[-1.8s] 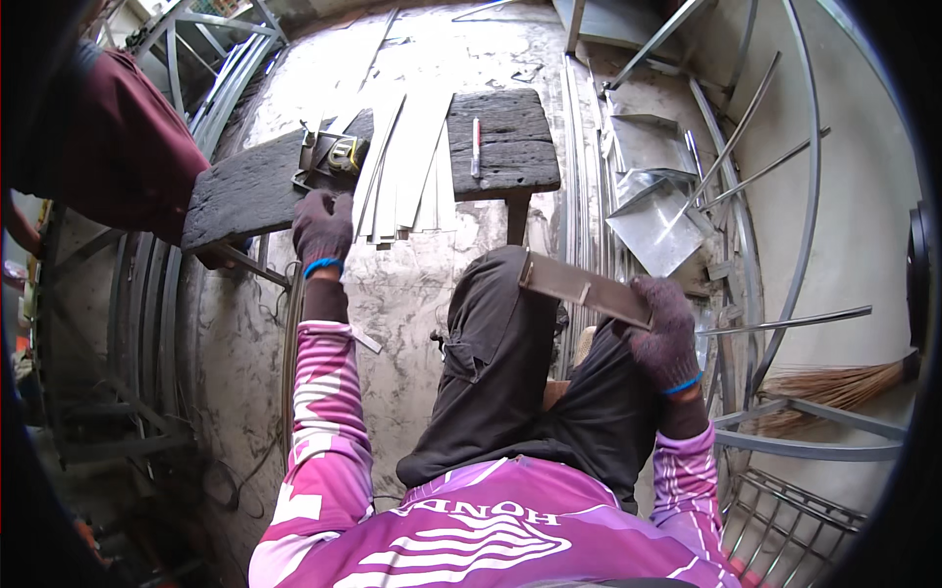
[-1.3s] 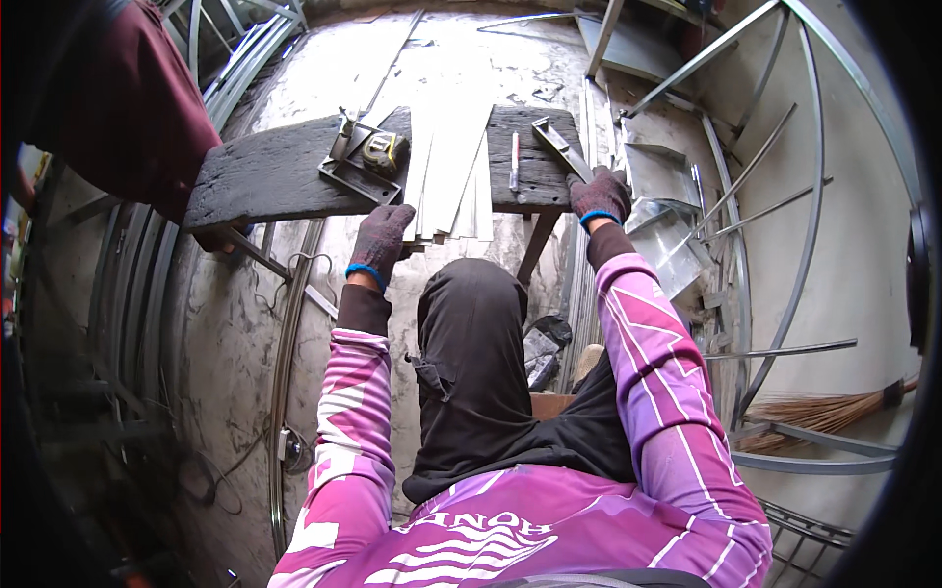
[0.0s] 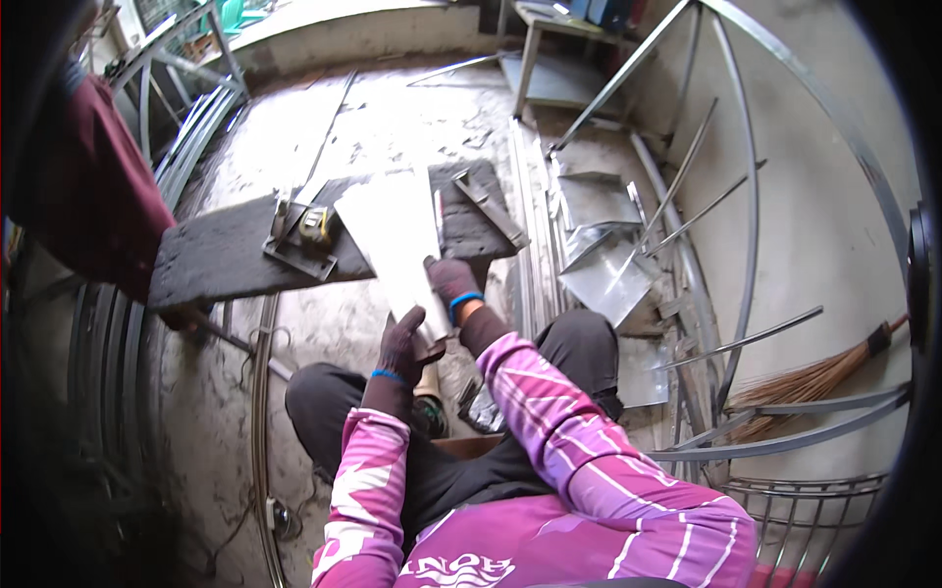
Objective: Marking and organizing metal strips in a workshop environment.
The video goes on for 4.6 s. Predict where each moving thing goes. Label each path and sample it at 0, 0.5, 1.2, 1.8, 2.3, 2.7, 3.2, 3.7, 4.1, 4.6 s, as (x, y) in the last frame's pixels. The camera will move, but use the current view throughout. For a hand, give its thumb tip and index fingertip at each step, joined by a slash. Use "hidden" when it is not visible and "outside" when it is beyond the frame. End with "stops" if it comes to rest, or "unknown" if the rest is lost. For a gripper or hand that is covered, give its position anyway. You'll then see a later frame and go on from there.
bundle of flat metal strips: (400, 247) (403, 254) (396, 264) (426, 316) (378, 124) (376, 142) (562, 266) (613, 364) (579, 346) (808, 169)
left hand: (419, 307)/(427, 302) (453, 330)/(455, 318) (449, 317)/(442, 304) (474, 398)/(458, 367) (413, 192)/(373, 164) (420, 209)/(379, 181) (519, 336)/(498, 299) (571, 436)/(560, 401) (559, 427)/(537, 392) (784, 319)/(724, 275)
right hand: (419, 265)/(433, 271) (446, 280)/(446, 283) (442, 281)/(431, 292) (424, 305)/(402, 288) (358, 157)/(365, 135) (357, 178)/(355, 146) (521, 301)/(523, 259) (572, 388)/(585, 365) (545, 366)/(548, 368) (785, 217)/(771, 199)

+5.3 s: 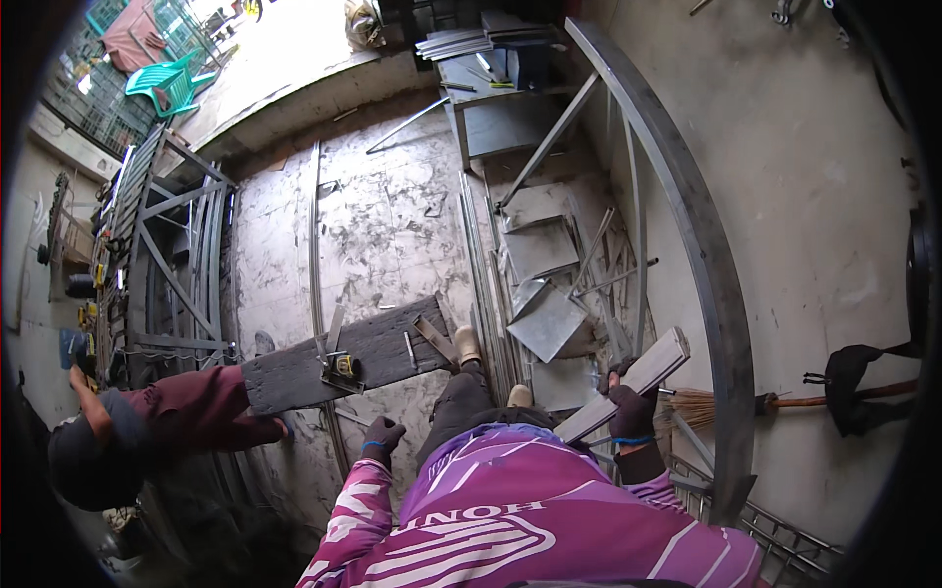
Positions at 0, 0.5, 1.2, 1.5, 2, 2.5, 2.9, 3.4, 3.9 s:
bundle of flat metal strips: (626, 388) (540, 279) (482, 162) (500, 133) (494, 99) (452, 63) (448, 52) (421, 52) (401, 56)
left hand: (404, 426)/(394, 427) (391, 389)/(389, 391) (397, 344)/(396, 349) (368, 271)/(366, 277) (370, 267)/(369, 272) (342, 117)/(338, 122) (381, 52)/(384, 51) (428, 68)/(423, 74) (433, 72)/(429, 77)
right hand: (612, 385)/(624, 370) (519, 297)/(527, 268) (469, 169)/(470, 165) (486, 136)/(487, 134) (480, 103)/(479, 108) (444, 64)/(454, 62) (433, 52)/(445, 54) (414, 49)/(424, 55) (392, 52)/(402, 61)

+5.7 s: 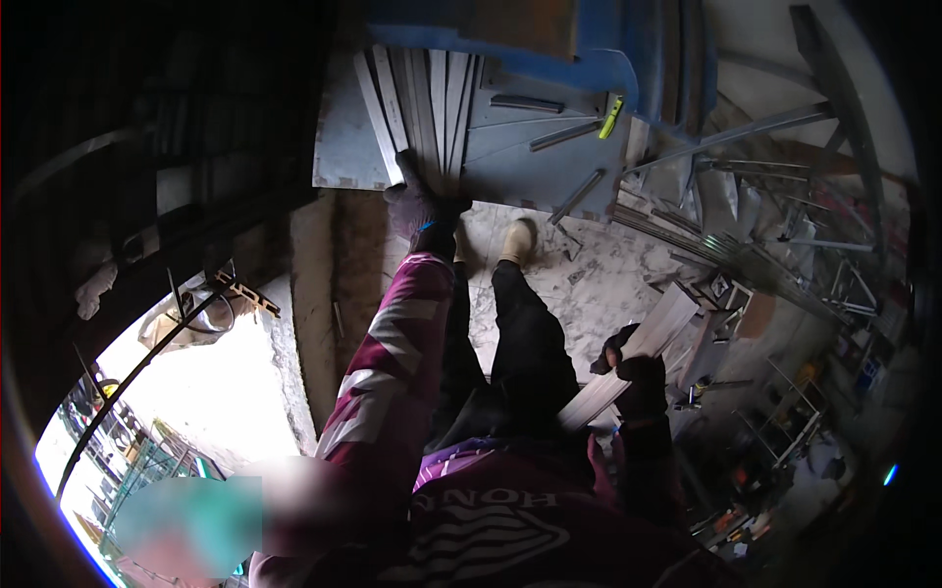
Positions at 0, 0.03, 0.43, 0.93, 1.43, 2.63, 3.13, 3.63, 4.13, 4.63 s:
bundle of flat metal strips: (633, 356) (633, 356) (634, 359) (635, 357) (636, 356) (421, 151) (412, 146) (421, 143) (414, 118) (414, 118)
bundle of mixed-width metal strips: (421, 115) (420, 115) (404, 121) (408, 123) (401, 119) (334, 191) (332, 187) (332, 188) (327, 211) (328, 227)
left hand: (460, 202)/(397, 156) (460, 203)/(395, 156) (394, 202)/(354, 154) (429, 212)/(376, 164) (412, 204)/(365, 158) (377, 282)/(372, 253) (378, 287)/(374, 251) (379, 284)/(374, 252) (380, 292)/(378, 267) (440, 310)/(402, 261)
right hand: (622, 371)/(625, 343) (621, 371)/(624, 343) (628, 368)/(629, 343) (630, 365)/(629, 340) (632, 364)/(631, 340) (408, 109)/(410, 115) (386, 110)/(398, 113) (391, 87)/(411, 77) (334, 182)/(335, 190) (323, 265)/(337, 222)

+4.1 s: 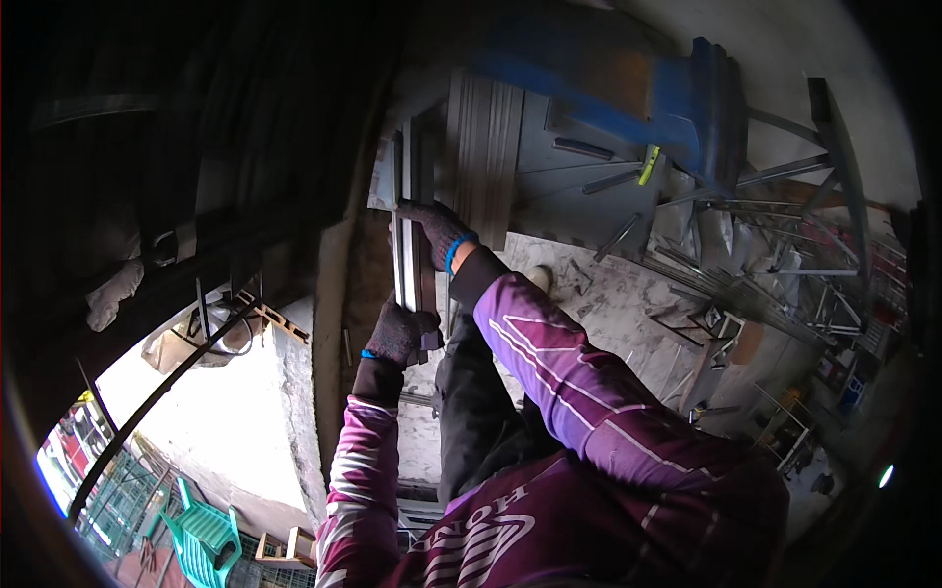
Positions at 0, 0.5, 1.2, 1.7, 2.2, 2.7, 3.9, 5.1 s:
bundle of mixed-width metal strips: (414, 235) (473, 225) (710, 35) (678, 37) (694, 160) (728, 398) outside outside
left hand: (432, 321)/(429, 296) (510, 340)/(478, 292) (669, 81)/(664, 42) (644, 86)/(633, 50) (619, 234)/(616, 197) (630, 420)/(637, 409) (529, 551)/(524, 549) (493, 559)/(487, 556)
right hand: (396, 205)/(393, 214) (450, 292)/(450, 248) (705, 53)/(714, 17) (705, 38)/(713, 4) (717, 148)/(715, 136) (758, 398)/(757, 396) outside outside

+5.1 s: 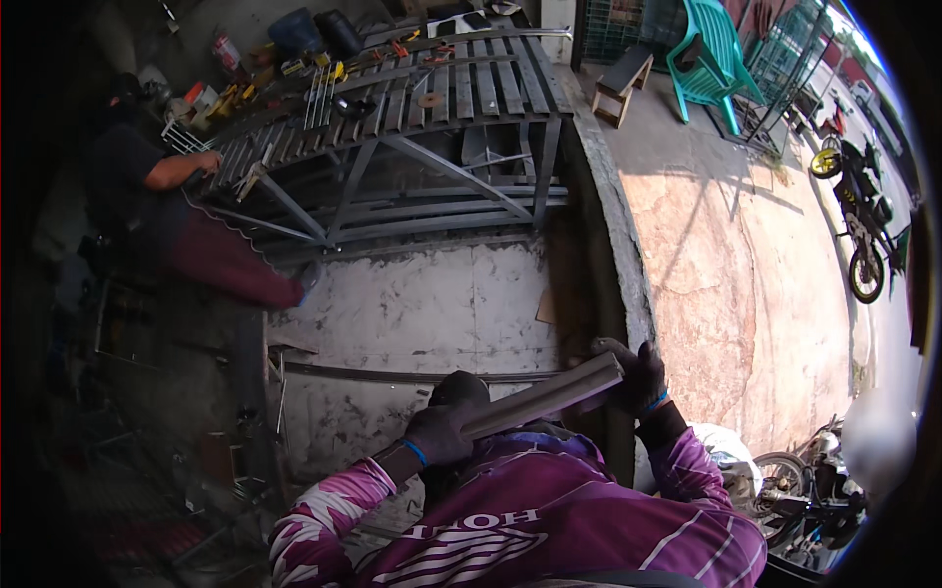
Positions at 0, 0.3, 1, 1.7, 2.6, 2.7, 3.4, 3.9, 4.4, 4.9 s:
bundle of mixed-width metal strips: (534, 400) (508, 355) (480, 212) (498, 49) (490, 61) (489, 62) (492, 62) (492, 63) (489, 61) hidden
left hand: (471, 442)/(469, 413) (449, 381)/(450, 358) (426, 221)/(434, 207) (462, 55)/(465, 47) (459, 64)/(463, 54) (457, 65)/(461, 55) (462, 72)/(462, 52) (459, 67)/(463, 54) (388, 109)/(380, 99) (533, 367)/(531, 376)
right hand: (654, 344)/(594, 341) (573, 336)/(554, 329) (539, 228)/(525, 194) (540, 51)/(535, 45) (528, 61)/(523, 54) (528, 62)/(520, 54) (535, 71)/(526, 52) (534, 68)/(524, 52) (538, 68)/(529, 43) (453, 144)/(433, 140)

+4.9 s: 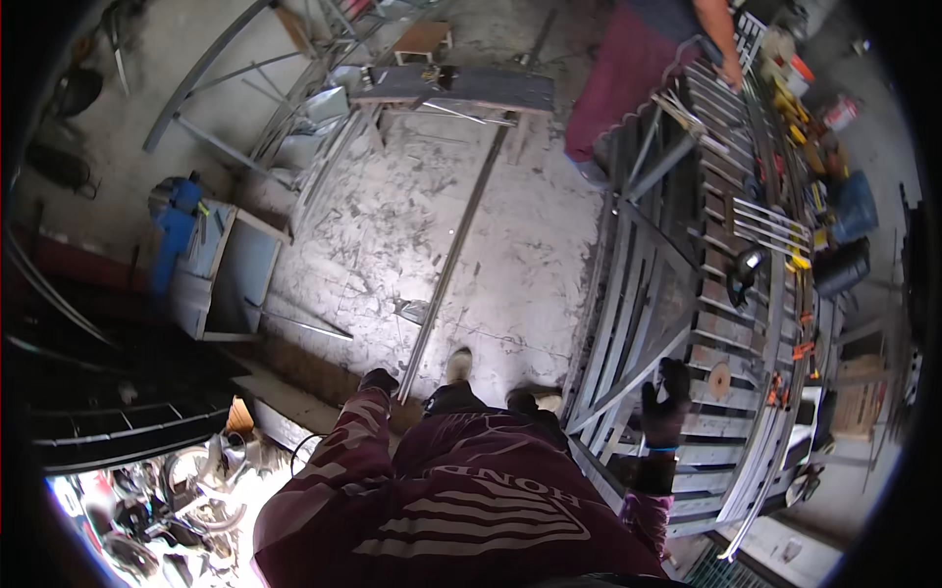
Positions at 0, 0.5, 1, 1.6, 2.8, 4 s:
left hand: (399, 378)/(394, 373) (374, 411)/(373, 409) (389, 402)/(388, 403) (313, 308)/(316, 307) (276, 207)/(277, 219) (263, 156)/(263, 154)
right hand: (650, 398)/(664, 375) (558, 341)/(556, 328) (506, 266)/(510, 261) (441, 205)/(448, 209) (338, 80)/(339, 81) (352, 215)/(356, 217)

